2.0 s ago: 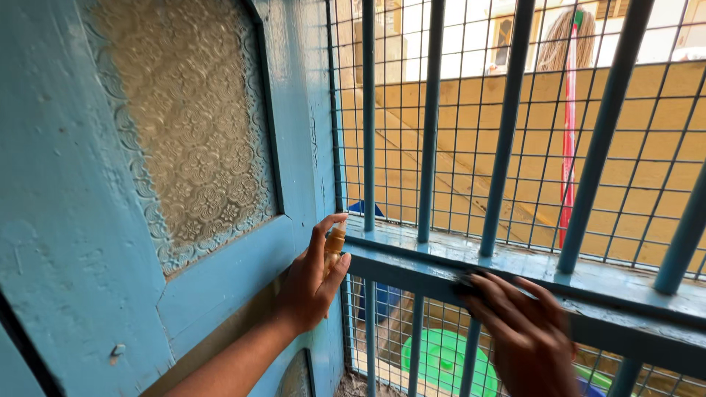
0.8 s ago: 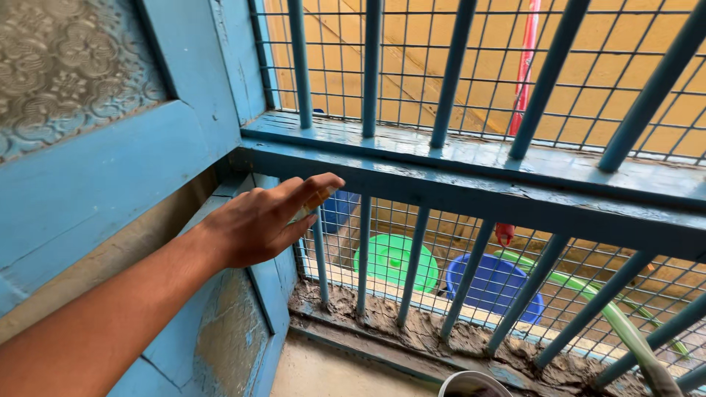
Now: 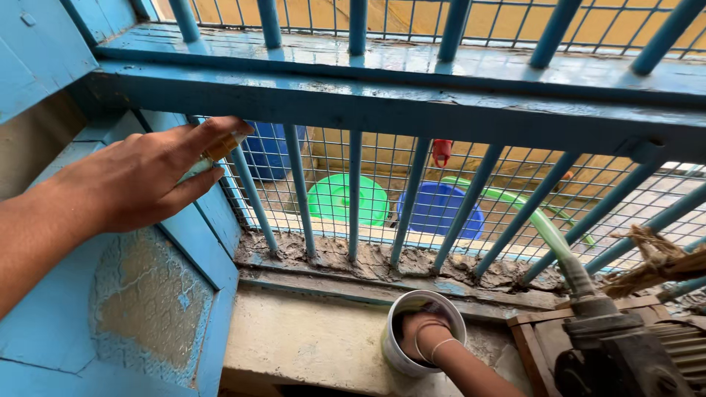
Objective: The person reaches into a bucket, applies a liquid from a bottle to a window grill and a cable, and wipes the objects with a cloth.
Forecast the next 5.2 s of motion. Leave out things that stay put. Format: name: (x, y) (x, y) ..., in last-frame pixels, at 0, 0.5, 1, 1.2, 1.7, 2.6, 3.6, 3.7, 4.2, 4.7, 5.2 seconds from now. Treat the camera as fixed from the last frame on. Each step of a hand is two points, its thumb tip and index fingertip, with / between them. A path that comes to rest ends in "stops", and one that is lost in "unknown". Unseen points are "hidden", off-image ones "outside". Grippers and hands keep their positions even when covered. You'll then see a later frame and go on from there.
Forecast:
dark cloth: (410, 321) (413, 323) (411, 322) (412, 322) (406, 324) (427, 324) (417, 328) (423, 330) (436, 319) (426, 325) (416, 330)
left hand: (217, 173)/(243, 117) (222, 168)/(246, 110) (225, 170)/(255, 110) (228, 169)/(253, 109) (226, 164)/(250, 112) (231, 167)/(243, 118) (225, 169)/(240, 118) (226, 168)/(239, 117) (224, 167)/(240, 114) (220, 172)/(236, 114) (212, 173)/(227, 116)
right hand: (412, 347)/(414, 342) (412, 349)/(415, 343) (412, 352)/(400, 329) (401, 344)/(407, 340) (407, 310)/(420, 326) (419, 301)/(420, 310) (416, 303)/(414, 309) (422, 311)/(416, 304) (434, 301)/(437, 303) (436, 272)/(428, 306) (414, 297)/(411, 306)

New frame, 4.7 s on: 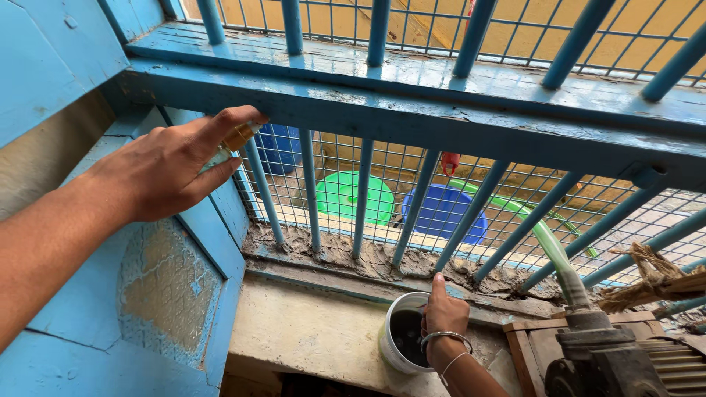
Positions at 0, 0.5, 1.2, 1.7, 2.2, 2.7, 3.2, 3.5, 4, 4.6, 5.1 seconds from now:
small spray bottle with gold collar: (225, 148) (218, 148) (212, 146) (208, 147) (212, 146) (206, 122) (184, 109) (160, 94) (130, 83) (86, 86) (63, 82)
dark cloth: (426, 326) (416, 330) (419, 324) (406, 316) (390, 304) (366, 287) (248, 82) (211, 58) (180, 73) (141, 58) (156, 46)
left hand: (238, 164)/(257, 109) (229, 165)/(246, 111) (225, 163)/(250, 114) (228, 163)/(248, 112) (230, 164)/(251, 115) (225, 149)/(238, 84) (202, 125)/(191, 59) (198, 109)/(171, 98) (180, 100)/(170, 66) (143, 91)/(151, 93) (115, 77)/(117, 74)
right hand: (440, 275)/(430, 308) (417, 297)/(413, 307) (418, 303)/(420, 304) (431, 262)/(424, 296) (426, 260)/(423, 297) (342, 262)/(362, 287) (207, 71)/(237, 41) (198, 51)/(182, 30) (194, 53)/(165, 37) (141, 84)/(103, 25) (182, 49)/(169, 12)

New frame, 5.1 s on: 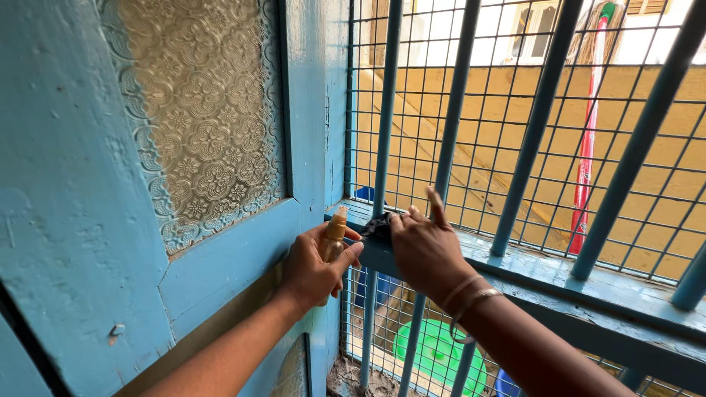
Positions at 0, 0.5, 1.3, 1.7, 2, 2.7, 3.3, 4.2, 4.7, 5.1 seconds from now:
small spray bottle with gold collar: (332, 243) (335, 236) (335, 237) (330, 232) (315, 223) (316, 220) (317, 220) (334, 215) (338, 217) (339, 220)
dark cloth: (381, 227) (372, 225) (447, 260) (490, 280) (368, 247) (431, 276) (366, 244) (358, 241) (354, 239) (575, 294)
left hand: (360, 244)/(358, 241) (363, 237)/(356, 236) (351, 230)/(347, 238) (347, 226)/(340, 231) (329, 221)/(321, 209) (325, 217)/(320, 207) (321, 216)/(320, 209) (338, 216)/(338, 208) (344, 220)/(339, 211) (346, 222)/(341, 214)
right hand: (397, 232)/(393, 210) (381, 224)/(390, 232) (351, 251)/(341, 237) (514, 296)/(498, 267) (393, 265)/(368, 236) (447, 289)/(419, 271) (387, 258)/(365, 239) (331, 226)/(334, 222) (375, 235)/(383, 238) (588, 294)/(590, 288)

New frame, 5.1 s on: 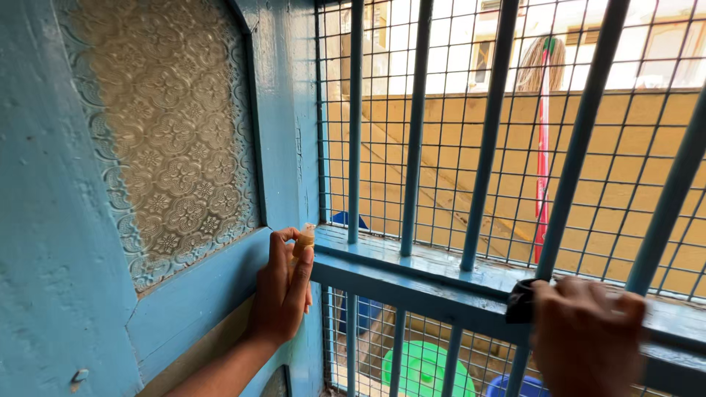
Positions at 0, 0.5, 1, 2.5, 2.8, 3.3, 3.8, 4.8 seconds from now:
small spray bottle with gold collar: (302, 247) (307, 249) (304, 249) (328, 270) (396, 275) (455, 296) (456, 284) (391, 334)
dark cloth: (524, 301) (507, 290) (492, 279) (476, 272) (485, 271) (577, 318) (580, 330) (407, 280)
left hand: (307, 249)/(305, 242) (314, 250)/(310, 245) (310, 247)/(306, 242) (336, 265)/(326, 252) (407, 269)/(389, 237) (466, 287)/(451, 255) (462, 289)/(447, 257) (403, 318)/(375, 294)
right hand: (535, 300)/(536, 294) (422, 254)/(434, 271) (504, 278)/(517, 301) (480, 266)/(485, 268) (487, 269)/(492, 273) (587, 335)/(569, 302) (601, 346)/(581, 316) (418, 288)/(419, 284)

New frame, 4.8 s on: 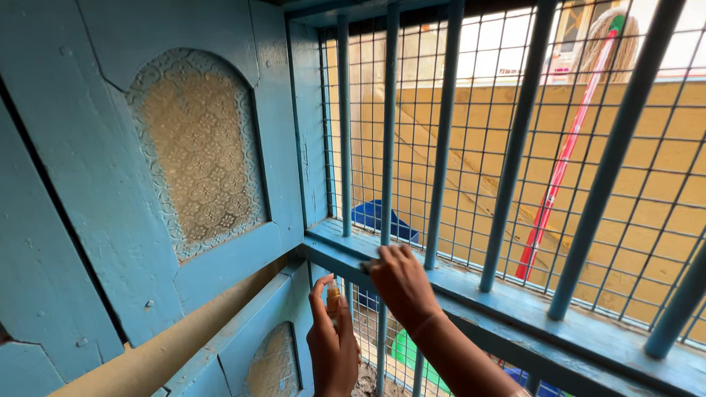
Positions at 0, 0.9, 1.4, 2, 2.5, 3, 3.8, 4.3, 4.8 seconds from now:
small spray bottle with gold collar: (333, 304) (305, 324) (321, 320) (324, 332) (329, 367) (458, 304) (470, 310) (476, 314) (470, 312)
dark cloth: (370, 267) (444, 287) (495, 301) (380, 269) (638, 376) (654, 378) (680, 382) (686, 389) (693, 392)
left hand: (340, 294)/(330, 275) (311, 312)/(299, 294) (327, 313)/(318, 288) (330, 324)/(322, 298) (341, 365)/(333, 321) (463, 306)/(461, 282) (480, 309)/(465, 281) (481, 312)/(467, 281) (474, 315)/(464, 288)
right hand: (377, 273)/(380, 271) (325, 246)/(326, 251) (508, 299)/(515, 308) (401, 273)/(400, 278) (666, 373)/(660, 384) (651, 373)/(647, 371) (629, 371)/(630, 381) (634, 380)/(635, 392) (639, 383)/(639, 391)

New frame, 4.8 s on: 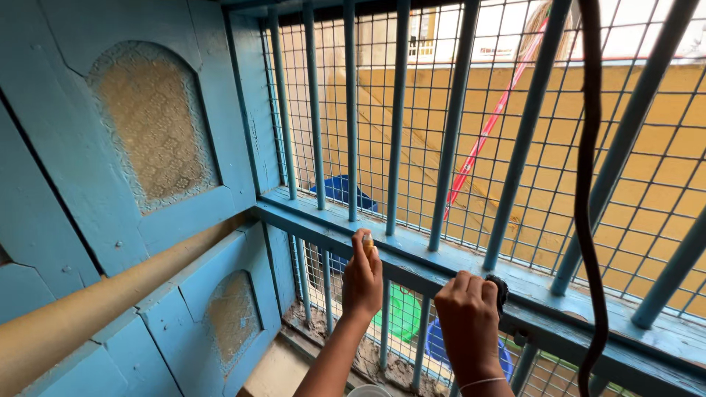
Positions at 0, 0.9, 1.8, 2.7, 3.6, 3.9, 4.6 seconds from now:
small spray bottle with gold collar: (368, 248) (369, 247) (370, 249) (321, 217) (320, 214) (278, 222) (268, 228)
dark cloth: (496, 290) (408, 253) (446, 274) (412, 260) (374, 241) (301, 223) (404, 250)
left hand: (370, 250)/(366, 231) (374, 243)/(371, 226) (375, 247)/(373, 227) (320, 213)/(324, 200) (321, 209)/(323, 195) (277, 215)/(279, 205) (264, 221)/(269, 211)
right hand: (468, 288)/(466, 293) (418, 251)/(420, 250) (459, 287)/(449, 271) (411, 266)/(415, 265) (382, 245)/(381, 242) (305, 222)/(305, 220) (406, 265)/(392, 247)

